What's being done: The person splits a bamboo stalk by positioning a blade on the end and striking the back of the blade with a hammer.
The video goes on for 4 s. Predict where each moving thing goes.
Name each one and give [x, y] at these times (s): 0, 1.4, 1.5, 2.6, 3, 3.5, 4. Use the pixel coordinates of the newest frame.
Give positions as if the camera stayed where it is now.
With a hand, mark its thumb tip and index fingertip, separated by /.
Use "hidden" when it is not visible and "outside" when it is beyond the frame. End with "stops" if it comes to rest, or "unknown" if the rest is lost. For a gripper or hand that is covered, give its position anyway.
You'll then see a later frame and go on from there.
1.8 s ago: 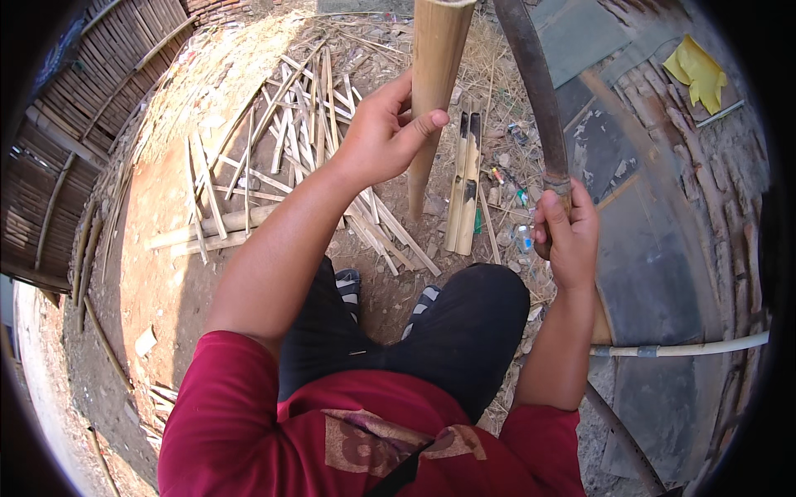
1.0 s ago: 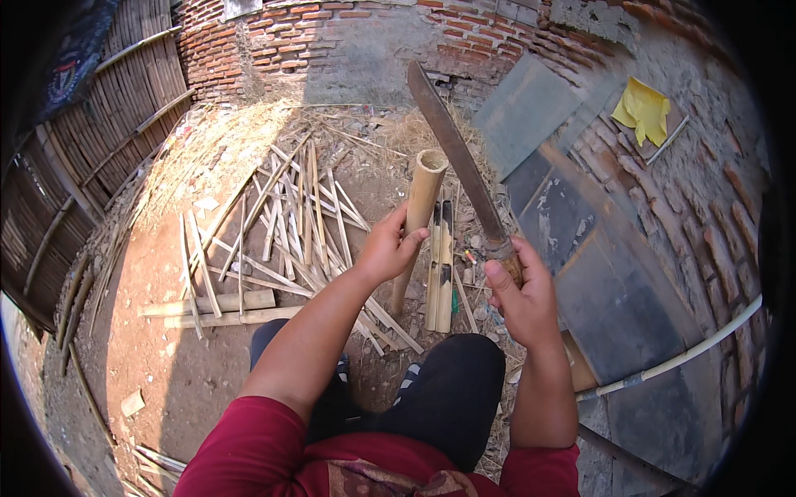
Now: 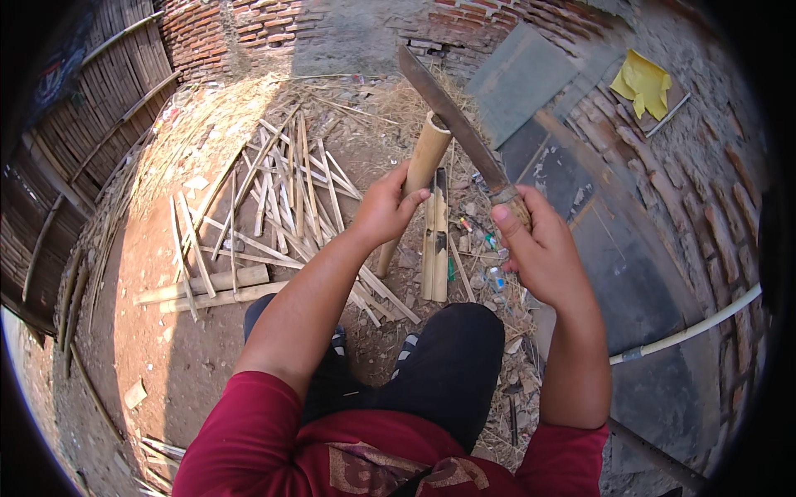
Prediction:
thick bamboo stalk: [417, 183] [402, 181] [399, 178] [390, 193] stops
machete with wooden handle: [470, 142] [453, 152] [445, 150] [371, 139] [361, 132] stops
left hand: [427, 192]/[418, 162] [473, 290]/[443, 252] [480, 304]/[441, 246] [328, 213]/[294, 177] [311, 212]/[293, 165] stops
right hand: [498, 208]/[508, 194] [476, 218]/[497, 169] [463, 221]/[490, 172] [367, 176]/[389, 154] [363, 173]/[389, 149] stops

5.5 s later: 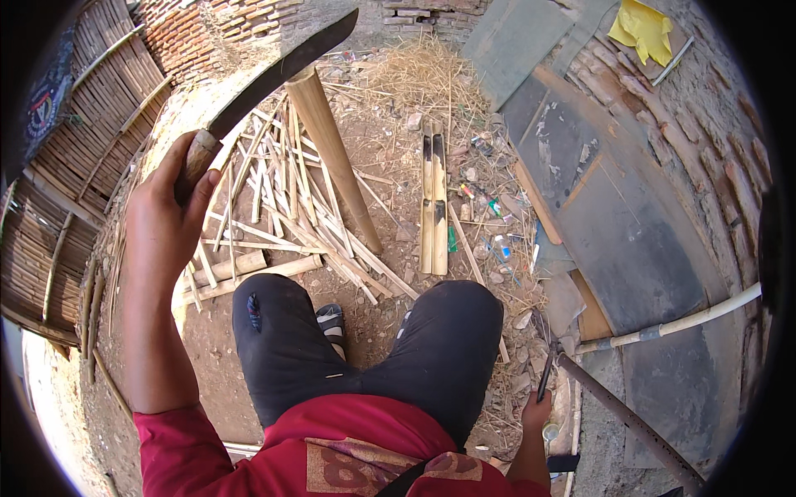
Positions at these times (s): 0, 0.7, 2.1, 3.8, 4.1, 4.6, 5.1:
thick bamboo stalk: [333, 152] [316, 158] [308, 162] [302, 163] stops
ball-peen hammer: [545, 376] [401, 2] outside outside outside outside outside
left hand: [212, 174]/[192, 133] [197, 161]/[197, 125] [205, 177]/[206, 137] [192, 179]/[190, 154] [191, 173]/[191, 147] [189, 164]/[190, 140] [189, 162]/[191, 141]
right hand: [535, 389]/[538, 391] [440, 44]/[457, 40] [471, 17]/[488, 21] [436, 33]/[453, 36] [445, 17]/[457, 13] [446, 27]/[460, 18] outside/[454, 0]

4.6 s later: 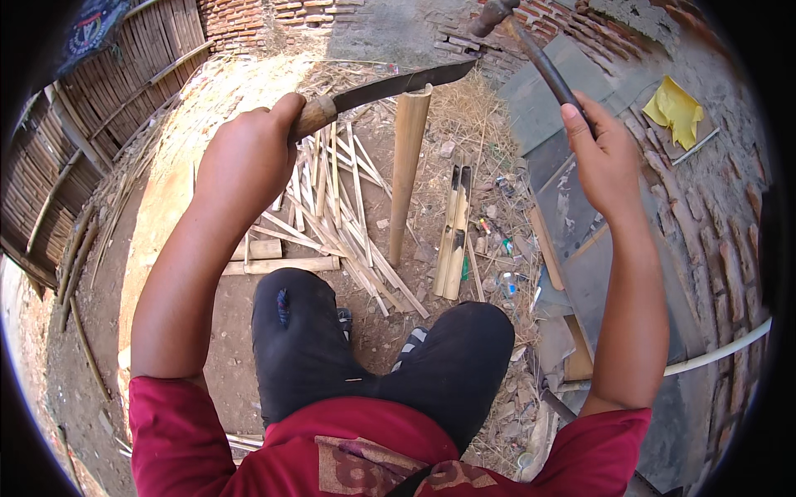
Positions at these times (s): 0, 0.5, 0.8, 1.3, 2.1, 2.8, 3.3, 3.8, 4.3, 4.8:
thick bamboo stalk: [405, 168] [406, 170] [402, 170] [404, 170] [405, 148] [416, 142] [415, 146] [421, 155] [427, 155] [442, 178]
machete with wooden handle: [376, 91] [376, 91] [372, 91] [373, 91] hidden hidden [392, 64] [400, 74] [409, 75] [431, 106]
ball-peen hammer: [544, 65] [583, 35] [552, 42] [508, 91] [450, 170] [455, 143] [551, 110] [588, 57] [557, 79] [601, 141]
left hand: [284, 134]/[292, 109] [284, 133]/[293, 112] [279, 133]/[287, 111] [285, 130]/[293, 105] [292, 97]/[302, 82] [322, 69]/[334, 51] [310, 79]/[319, 64] [313, 91]/[317, 80] [332, 102]/[319, 83] [350, 116]/[337, 105]
right hand: [566, 106]/[567, 95] [573, 84]/[569, 80] [557, 95]/[557, 92] [537, 122]/[539, 122] [397, 193]/[418, 183] [413, 169]/[428, 161] [549, 155]/[536, 163] [581, 100]/[584, 126] [575, 124]/[567, 143] [608, 199]/[594, 201]

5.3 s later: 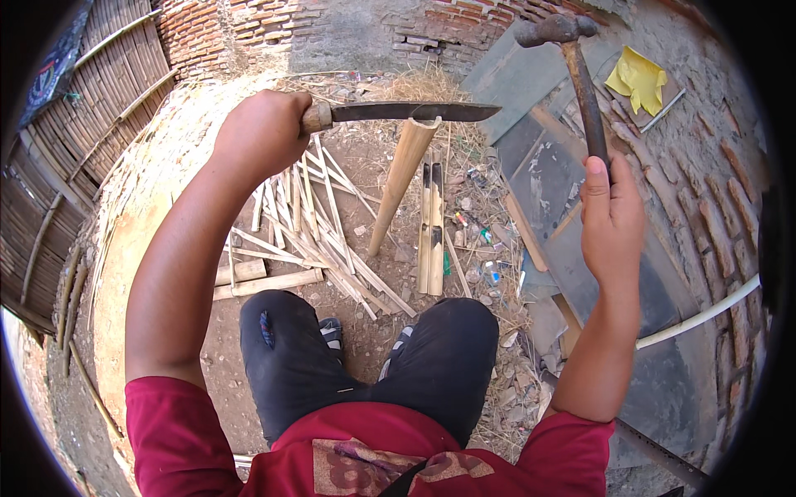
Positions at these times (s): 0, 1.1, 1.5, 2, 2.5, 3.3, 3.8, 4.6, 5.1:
thick bamboo stalk: [399, 178] [399, 174] [395, 175] [392, 172] [397, 173] [395, 171] [390, 167] stops
machete with wooden handle: [379, 111] [376, 106] [372, 107] [367, 105] [373, 111] [375, 119] [364, 117] [366, 126] [361, 126]
ball-peen hammer: [586, 99] [519, 132] [520, 126] [588, 108] [509, 134] [549, 106] [502, 120] [482, 131] [491, 133]
left hand: [294, 128]/[296, 118] [284, 121]/[282, 118] [284, 123]/[282, 120] [285, 127]/[285, 121] [289, 126]/[286, 122] [293, 139]/[294, 134] [302, 140]/[286, 133] [298, 147]/[291, 142] [294, 143]/[286, 141]
right hand: [581, 162]/[579, 165] [545, 166]/[550, 175] [541, 161]/[543, 176] [568, 163]/[565, 174] [530, 168]/[536, 175] [546, 154]/[548, 165] [523, 158]/[524, 169] [505, 161]/[512, 168] [508, 161]/[514, 167]

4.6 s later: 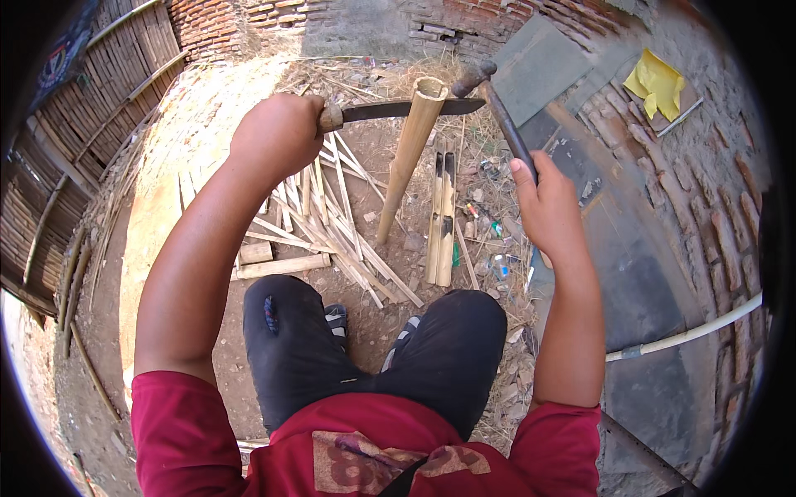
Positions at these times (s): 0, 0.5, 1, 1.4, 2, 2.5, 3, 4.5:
thick bamboo stalk: [408, 153] [404, 152] [403, 155] [397, 152] [400, 151] [392, 147] [403, 151] [393, 146]
machete with wooden handle: [383, 109] [378, 109] [377, 114] [370, 115] [373, 117] [365, 117] [373, 127] [362, 127]
ball-peen hammer: [504, 122] [512, 124] [531, 99] [529, 105] [525, 101] [475, 147] [476, 131] [474, 132]
left hand: [311, 128]/[304, 123] [308, 124]/[299, 122] [306, 133]/[306, 127] [303, 130]/[295, 130] [306, 138]/[301, 135] [301, 138]/[295, 138] [306, 145]/[304, 140] [320, 153]/[303, 145]
right hand: [526, 153]/[531, 161] [529, 154]/[534, 161] [541, 145]/[538, 159] [533, 151]/[536, 164] [521, 148]/[524, 157] [498, 176]/[502, 182] [495, 157]/[504, 168] [487, 159]/[481, 176]

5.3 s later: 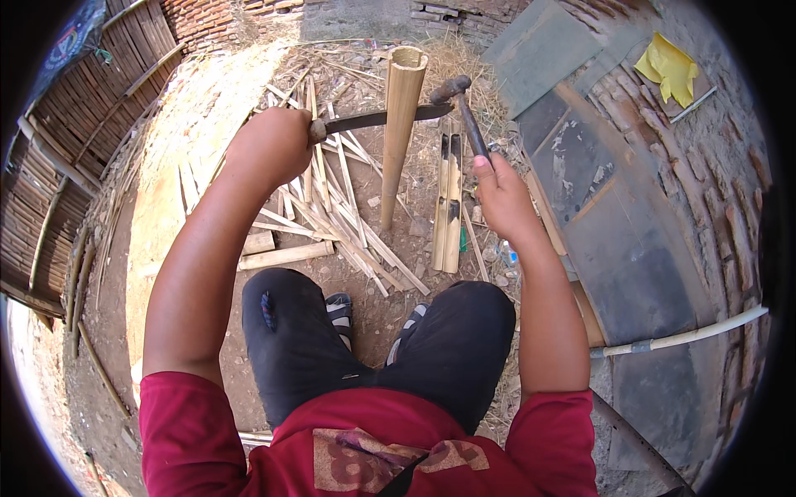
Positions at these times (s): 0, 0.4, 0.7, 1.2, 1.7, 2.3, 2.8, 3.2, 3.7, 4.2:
machete with wooden handle: [364, 121] [369, 125] [362, 123] [359, 128] [365, 132] [359, 138] [359, 138] [354, 138] [362, 138] [355, 145]
ball-peen hammer: [471, 127] [470, 130] [554, 88] [512, 103] [457, 142] [498, 105] [496, 99] [502, 94] [480, 118] [453, 146]
left hand: [308, 136]/[296, 139] [310, 142]/[301, 144] [307, 144]/[295, 146] [308, 148]/[295, 150] [311, 150]/[300, 151] [310, 156]/[298, 158] [312, 153]/[298, 158] [303, 162]/[299, 161] [314, 154]/[304, 158] [312, 160]/[298, 165]
right hand: [492, 148]/[488, 167] [491, 154]/[487, 176] [549, 130]/[527, 150] [506, 148]/[496, 167] [473, 164]/[469, 182] [497, 145]/[486, 162] [496, 143]/[482, 165] [497, 139]/[485, 160] [474, 158]/[470, 177] [466, 167]/[465, 184]

